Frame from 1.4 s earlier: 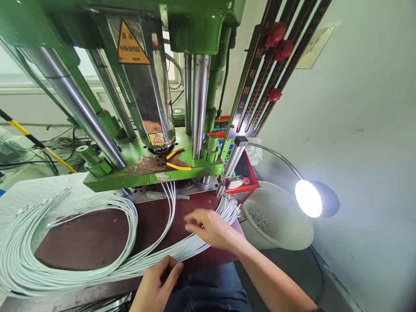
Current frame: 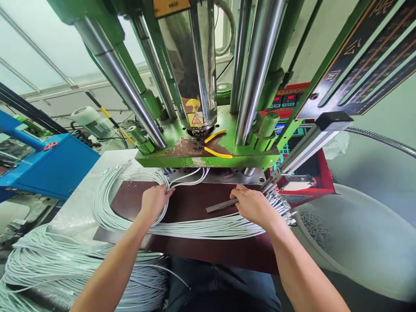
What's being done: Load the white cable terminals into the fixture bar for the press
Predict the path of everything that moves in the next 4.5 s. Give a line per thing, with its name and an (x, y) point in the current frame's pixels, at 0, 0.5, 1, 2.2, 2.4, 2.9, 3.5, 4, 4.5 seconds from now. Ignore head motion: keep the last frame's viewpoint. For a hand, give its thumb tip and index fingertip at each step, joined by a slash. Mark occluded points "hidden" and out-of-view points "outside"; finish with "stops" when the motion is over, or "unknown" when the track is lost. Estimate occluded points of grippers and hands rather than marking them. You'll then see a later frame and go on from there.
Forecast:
few strands of white cable: (188, 183) (197, 201) stops
left hand: (173, 189)/(164, 197) (189, 218)/(186, 223) (190, 237)/(194, 234) (208, 239)/(205, 256) (216, 238)/(203, 257) (217, 234)/(205, 257) (214, 225)/(207, 251) (172, 224)/(174, 224) (164, 242)/(169, 242)
right hand: (240, 204)/(231, 200) (225, 208)/(224, 204) (227, 225)/(225, 223) (221, 238)/(221, 240) (221, 240)/(221, 243) (220, 240)/(221, 245) (222, 238)/(223, 243) (251, 238)/(249, 229) (213, 234)/(214, 232)

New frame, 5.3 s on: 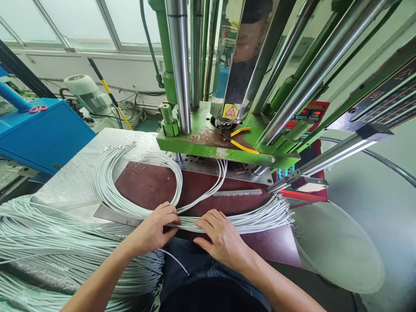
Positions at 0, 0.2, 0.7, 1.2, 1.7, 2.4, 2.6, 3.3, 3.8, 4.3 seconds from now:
grey metal fixture bar: (237, 192) (237, 192) (237, 192) (237, 192) (237, 192) (237, 192) (237, 192) (237, 192) (231, 192) (257, 199)
small bunch of white cables with metal terminals: hidden hidden hidden (220, 225) (234, 227) (277, 253) (279, 272) (265, 260) (254, 248) (254, 248)
left hand: (179, 226)/(179, 232) (180, 225)/(177, 230) (180, 215)/(174, 227) (188, 223)/(188, 226) (211, 224)/(208, 228) (288, 269)/(284, 284) (292, 256)/(291, 279) (277, 239)/(281, 254) (260, 229)/(259, 229) (263, 230)/(261, 238)
right hand: (196, 240)/(195, 229) (198, 234)/(198, 225) (198, 231)/(193, 219) (269, 231)/(251, 215) (262, 226)/(258, 213) (289, 218)/(265, 205) (265, 239)/(248, 237) (251, 223)/(237, 215) (235, 196)/(233, 189) (257, 208)/(252, 202)

